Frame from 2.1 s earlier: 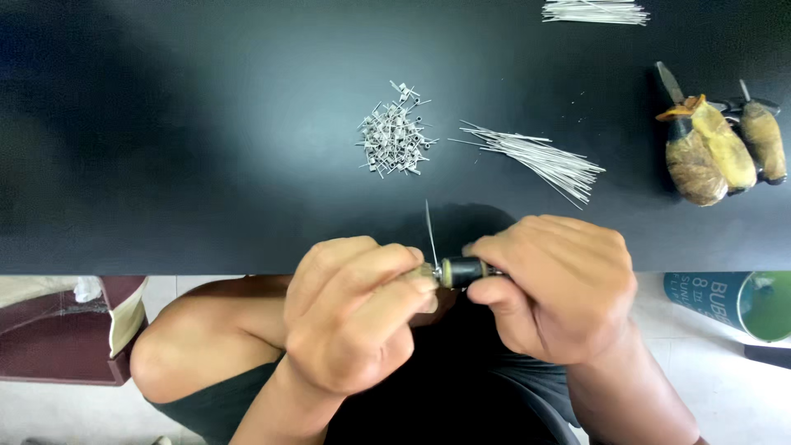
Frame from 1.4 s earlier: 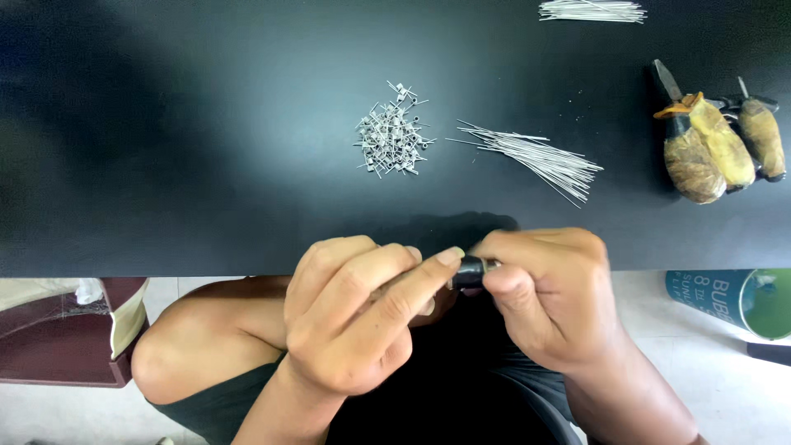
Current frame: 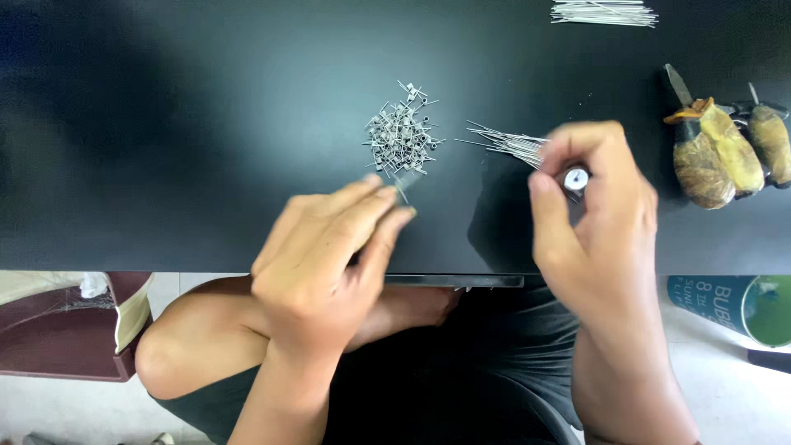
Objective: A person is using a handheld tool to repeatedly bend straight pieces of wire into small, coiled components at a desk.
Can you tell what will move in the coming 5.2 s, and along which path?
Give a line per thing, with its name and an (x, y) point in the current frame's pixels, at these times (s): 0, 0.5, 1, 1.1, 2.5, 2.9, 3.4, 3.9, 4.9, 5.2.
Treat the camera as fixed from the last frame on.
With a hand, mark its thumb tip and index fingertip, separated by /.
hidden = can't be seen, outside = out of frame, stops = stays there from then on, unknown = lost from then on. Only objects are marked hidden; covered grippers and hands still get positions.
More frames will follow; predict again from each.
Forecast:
wooden-handled mandrel tool with metal pin: (381, 200) (372, 196) (386, 251) (395, 267) (400, 267) (408, 262) (425, 282) (425, 278) (426, 272) (433, 277)
black cylindrical winding tool: (573, 182) (583, 198) (594, 218) (569, 252) (528, 225) (480, 254) (465, 279) (485, 274) (474, 270) (478, 271)
thin silver wire piece: hidden hidden hidden hidden (432, 211) (430, 212) (450, 254) (448, 256) stops
left hand: (407, 200)/(393, 195) (373, 195)/(367, 184) (390, 252)/(402, 210) (397, 268)/(415, 220) (383, 255)/(423, 240) (403, 263)/(429, 231) (422, 289)/(445, 258) (452, 270)/(461, 264) (413, 263)/(414, 277) (409, 264)/(454, 249)
right hand: (549, 181)/(548, 168) (519, 140)/(524, 151) (547, 180)/(551, 190) (498, 232)/(512, 241) (512, 243)/(507, 211) (490, 237)/(464, 245) (469, 277)/(466, 281) (506, 281)/(494, 281) (483, 288)/(480, 255) (497, 288)/(463, 258)

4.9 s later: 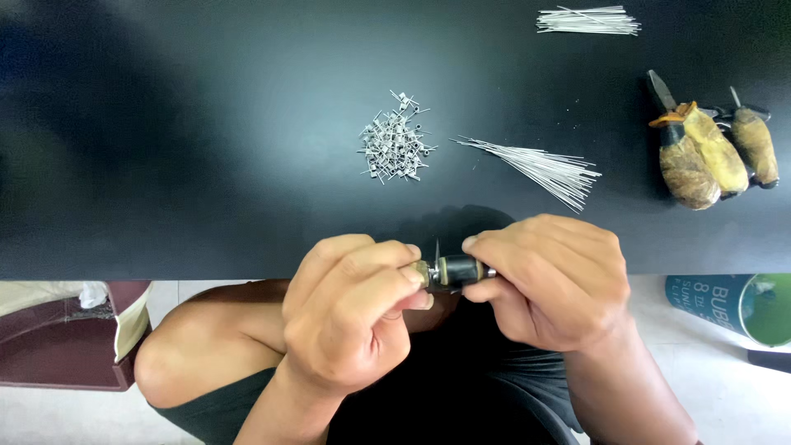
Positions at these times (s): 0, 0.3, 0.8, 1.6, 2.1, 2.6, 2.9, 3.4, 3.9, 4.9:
wooden-handled mandrel tool with metal pin: (419, 273) (426, 278) (423, 274) (424, 263) (393, 239) (354, 201) (348, 220) (406, 309) (407, 322) (401, 267)
black cylindrical winding tool: (466, 271) (470, 272) (470, 270) (472, 257) hidden hidden hidden hidden (517, 308) (482, 254)
thin silver wire piece: (436, 262) (437, 261) (438, 260) (441, 259) (422, 229) hidden hidden hidden hidden hidden
thin silver wire piece: hidden hidden hidden hidden hidden hidden hidden (443, 329) (435, 337) (421, 224)
left hand: (407, 265)/(408, 278) (403, 265)/(446, 250) (417, 270)/(408, 288) (412, 269)/(421, 266) (405, 244)/(388, 218) (373, 193)/(357, 187) (343, 223)/(355, 184) (407, 314)/(449, 251) (408, 333)/(451, 264) (395, 267)/(422, 240)
right hand: (474, 288)/(472, 256) (487, 288)/(457, 260) (487, 279)/(478, 268) (463, 261)/(442, 243) (504, 178)/(531, 129) (518, 150)/(523, 165) (531, 144)/(538, 161) (447, 313)/(451, 320) (448, 318)/(439, 332) (486, 237)/(475, 243)

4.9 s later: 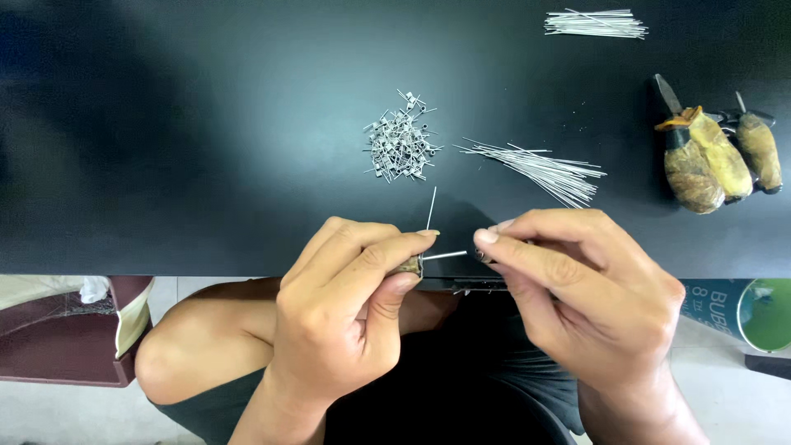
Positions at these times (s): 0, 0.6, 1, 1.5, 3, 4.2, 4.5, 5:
wooden-handled mandrel tool with metal pin: (408, 266) (432, 286) (431, 285) (430, 284) (425, 265) (337, 192) (318, 196) (331, 211)
black cylindrical winding tool: (488, 253) (471, 278) (481, 278) (473, 279) (472, 261) hidden hidden hidden
thin silver wire piece: (429, 222) (455, 331) (447, 292) (438, 246) (442, 269) hidden hidden hidden
left hand: (403, 266)/(428, 239) (428, 291)/(449, 256) (452, 276)/(460, 270) (419, 277)/(435, 280) (417, 259)/(423, 263) (343, 184)/(341, 162) (324, 189)/(328, 159) (320, 204)/(350, 174)
right hand: (492, 236)/(481, 242) (484, 297)/(488, 276) (502, 280)/(502, 298) (498, 295)/(484, 278) (465, 264)/(469, 250) (531, 150)/(535, 166) (542, 151)/(536, 167) (548, 161)/(540, 176)

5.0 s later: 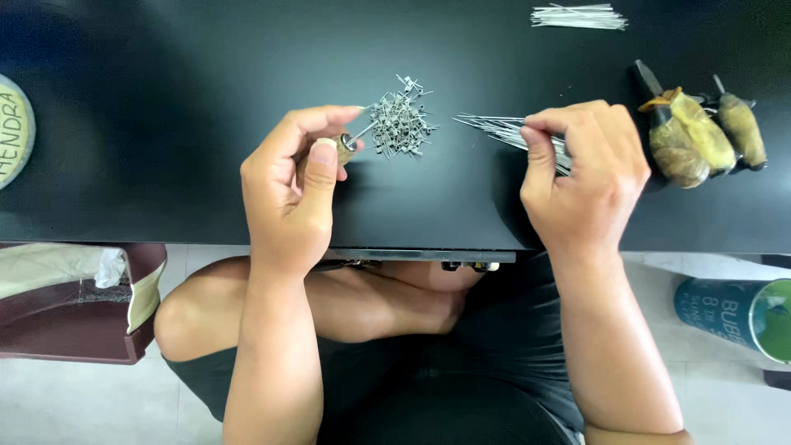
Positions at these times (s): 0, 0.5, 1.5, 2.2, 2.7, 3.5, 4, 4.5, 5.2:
wooden-handled mandrel tool with metal pin: (337, 150) (345, 151) (345, 157) (351, 157) (350, 155) (346, 155) (353, 155) stops
left hand: (328, 136)/(356, 120) (335, 139)/(364, 128) (344, 146)/(371, 135) (346, 146)/(372, 135) (341, 143)/(371, 132) (332, 141)/(365, 141) (343, 142)/(373, 141) (348, 143)/(374, 142) (338, 140)/(373, 141)

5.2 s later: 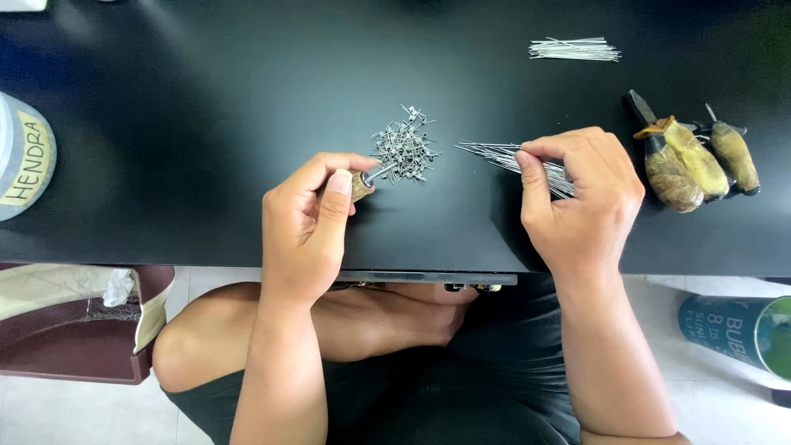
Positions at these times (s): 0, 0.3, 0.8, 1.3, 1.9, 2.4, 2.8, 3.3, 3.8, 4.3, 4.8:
wooden-handled mandrel tool with metal pin: (357, 185) (358, 185) (402, 259) (407, 277) (411, 273) (408, 246) (404, 254) (426, 270) hidden hidden hidden
black cylindrical winding tool: hidden hidden (531, 230) hidden hidden (478, 244) (473, 242) (468, 269) (479, 257) stops
thin silver wire piece: hidden hidden (468, 229) (444, 294) (444, 291) (424, 197) (419, 213) (448, 311) hidden hidden hidden
left hand: (343, 173)/(375, 172) (345, 174)/(377, 172) (400, 250)/(434, 224) (406, 274)/(450, 243) (411, 279)/(446, 256) (398, 232)/(426, 219) (399, 244)/(423, 232) (425, 267)/(444, 246) (421, 252)/(458, 239) (424, 239)/(462, 234) (422, 235)/(463, 233)
right hand: (531, 145)/(525, 158) (533, 144)/(528, 155) (466, 226)/(480, 228) (447, 290)/(448, 292) (460, 280)/(452, 285) (471, 253)/(462, 230) (477, 240)/(465, 248) (478, 285)/(488, 267) (496, 261)/(476, 261) (508, 250)/(492, 276) (511, 242)/(492, 285)

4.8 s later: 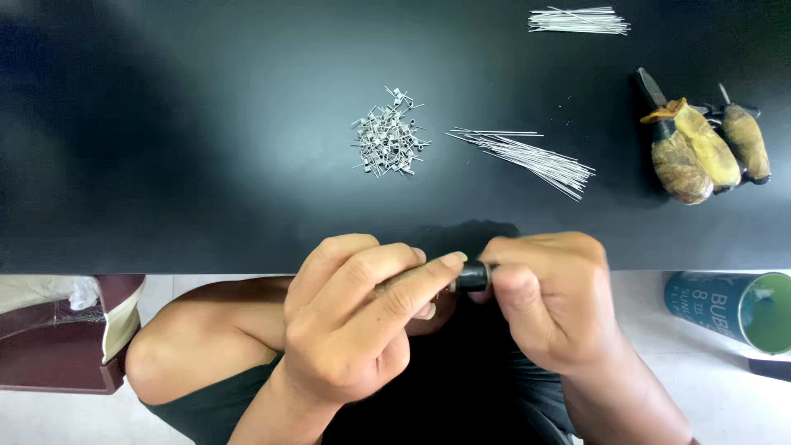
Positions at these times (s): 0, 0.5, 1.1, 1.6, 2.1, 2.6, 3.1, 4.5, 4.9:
wooden-handled mandrel tool with metal pin: hidden (426, 273) (393, 243) (339, 195) (340, 216) (386, 302) (387, 320) (407, 286) hidden
black cylindrical winding tool: (475, 276) (470, 267) (471, 229) hidden hidden hidden (507, 319) (452, 278) (470, 272)
thin silver wire piece: hidden hidden hidden hidden hidden (432, 323) (422, 340) (430, 329) hidden
left hand: (405, 263)/(453, 257) (407, 252)/(450, 246) (404, 250)/(386, 220) (356, 181)/(339, 183) (348, 211)/(355, 174) (382, 304)/(427, 240) (391, 324)/(439, 264) (403, 281)/(424, 251) (427, 268)/(443, 262)
right hand: (511, 273)/(486, 306) (499, 248)/(486, 303) (460, 233)/(435, 197) (500, 160)/(508, 137) (512, 147)/(519, 152) (439, 309)/(442, 311) (438, 314)/(428, 331) (455, 297)/(474, 276) (482, 285)/(482, 288)

